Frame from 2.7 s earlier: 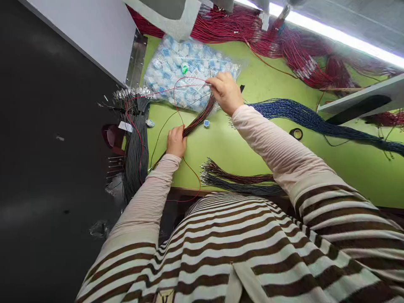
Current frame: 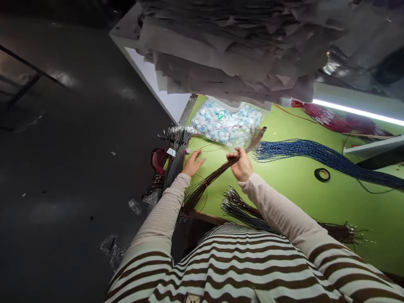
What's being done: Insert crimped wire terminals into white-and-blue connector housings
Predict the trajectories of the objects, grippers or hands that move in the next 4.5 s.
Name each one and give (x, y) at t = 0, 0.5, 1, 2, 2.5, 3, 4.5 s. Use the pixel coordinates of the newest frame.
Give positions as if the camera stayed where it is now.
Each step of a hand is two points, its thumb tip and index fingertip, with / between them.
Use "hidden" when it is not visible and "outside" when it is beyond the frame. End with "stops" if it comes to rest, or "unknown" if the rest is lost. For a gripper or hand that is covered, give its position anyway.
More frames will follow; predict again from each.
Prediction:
dark brown wire bundle: (218, 173) (276, 172) (378, 172) (324, 198) (311, 204) stops
long red wire: (202, 178) hidden hidden (193, 187) (200, 189) (158, 164) (189, 168)
single reddish-brown wire: hidden (212, 197) (212, 197) (212, 197) (212, 197) (212, 197) (214, 180)
left hand: (203, 159)/(202, 151) (200, 165)/(204, 159) (217, 175)/(217, 164) (204, 183)/(202, 175) (201, 191)/(202, 192) (175, 168)/(175, 165) (198, 169)/(192, 167)

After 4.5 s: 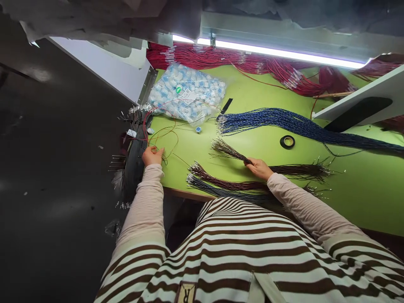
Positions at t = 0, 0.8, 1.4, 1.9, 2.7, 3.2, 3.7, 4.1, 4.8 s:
dark brown wire bundle: (268, 169) (266, 165) (259, 163) stops
long red wire: (155, 148) (162, 158) (161, 160) (161, 161) (150, 155) (152, 158) stops
single reddish-brown wire: (177, 157) (183, 162) (184, 164) (187, 167) (178, 150) (164, 144) (157, 150) (229, 174) hidden
left hand: (163, 147)/(157, 147) (180, 160)/(187, 158) (186, 165)/(187, 167) (189, 169)/(191, 168) (167, 155)/(168, 154) unknown
right hand: (245, 163)/(245, 167) (246, 162)/(242, 152) (211, 185)/(214, 181) (204, 179)/(202, 176) (190, 158)/(181, 153) (171, 155)/(149, 145) (152, 135)/(150, 142) (268, 181)/(264, 181) (260, 191)/(258, 178)

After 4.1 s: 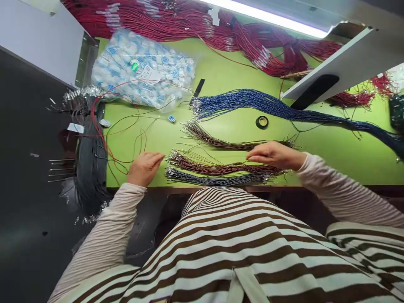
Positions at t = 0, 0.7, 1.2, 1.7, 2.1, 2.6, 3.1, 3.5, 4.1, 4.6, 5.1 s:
reddish-brown wire bundle: (224, 169) (229, 168) (228, 164) (228, 164) (230, 165) (230, 164) (232, 163) (243, 160) (250, 132) (239, 119) (244, 122)
left hand: (162, 159)/(166, 156) (210, 172)/(216, 161) (205, 168)/(211, 157) (202, 163)/(202, 163) (202, 165)/(203, 164) (199, 167)/(202, 164) (202, 166)/(202, 165) (208, 169)/(203, 168) (219, 127)/(215, 126) (204, 125)/(202, 124) (212, 125)/(211, 119)
right hand: (250, 160)/(246, 161) (243, 172)/(239, 161) (241, 167)/(236, 161) (251, 163)/(249, 163) (251, 166)/(250, 163) (251, 168)/(250, 164) (261, 165)/(259, 161) (283, 162)/(277, 156) (283, 135)/(280, 134) (272, 121)/(266, 117) (276, 128)/(270, 126)

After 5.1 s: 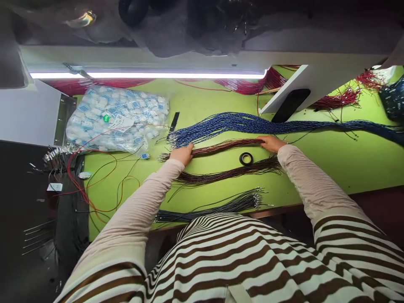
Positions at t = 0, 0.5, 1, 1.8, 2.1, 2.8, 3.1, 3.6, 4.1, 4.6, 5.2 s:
dark brown wire bundle: (226, 174) (226, 174) (226, 174) (221, 186) (219, 186) (213, 188) (210, 189) (203, 195) (210, 194) (208, 197) (212, 197)
left hand: (192, 156)/(192, 149) (186, 155)/(189, 151) (174, 168)/(174, 158) (187, 184)/(187, 186) (187, 188)/(187, 186) (186, 194)/(187, 193) (186, 194)/(187, 192) (161, 186)/(166, 191) (156, 189)/(160, 195) (168, 198)/(167, 197) (168, 204)/(168, 201)
right hand: (261, 146)/(255, 143) (269, 143)/(264, 138) (255, 154)/(251, 144) (196, 196)/(194, 190) (188, 181)/(191, 180) (173, 198)/(174, 196) (173, 197)/(174, 197) (208, 195)/(206, 193) (252, 181)/(250, 178) (254, 184)/(248, 180) (280, 171)/(274, 169)

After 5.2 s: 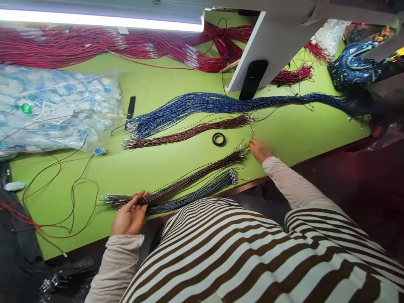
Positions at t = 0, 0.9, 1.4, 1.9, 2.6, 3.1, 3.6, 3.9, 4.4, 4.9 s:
dark brown wire bundle: (186, 181) (175, 189) (175, 189) (175, 189) (181, 184) (183, 178) (192, 182) (186, 183) stops
single dark brown wire: (250, 145) hidden hidden (186, 161) (183, 171) hidden hidden hidden hidden hidden
left hand: (139, 198)/(137, 194) (200, 189)/(199, 166) (211, 181)/(199, 153) (125, 196)/(122, 191) (160, 199)/(155, 184) (157, 193)/(159, 183) (162, 195)/(167, 189) (159, 195)/(164, 188) (171, 189)/(173, 181) (213, 168)/(216, 161)

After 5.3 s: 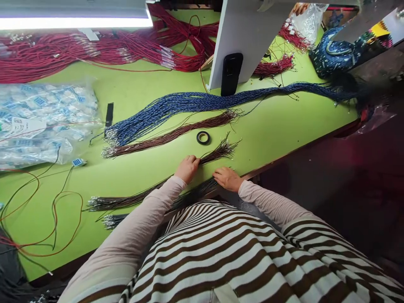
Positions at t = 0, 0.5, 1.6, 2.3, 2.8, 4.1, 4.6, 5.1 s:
dark brown wire bundle: (170, 182) (173, 179) (157, 180) (173, 178) (172, 181) (168, 181) (172, 177) (174, 172)
left hand: (196, 164)/(200, 162) (209, 159)/(213, 155) (206, 144)/(201, 152) (217, 155)/(207, 155) (217, 159)/(209, 157) (222, 156)/(218, 156) (223, 157)/(217, 155) unknown
right hand: (214, 179)/(212, 176) (218, 154)/(214, 153) (209, 144)/(206, 142) (224, 129)/(222, 131) (224, 132)/(220, 133) (225, 133)/(223, 133) (232, 122)/(216, 132) (220, 149)/(207, 137)

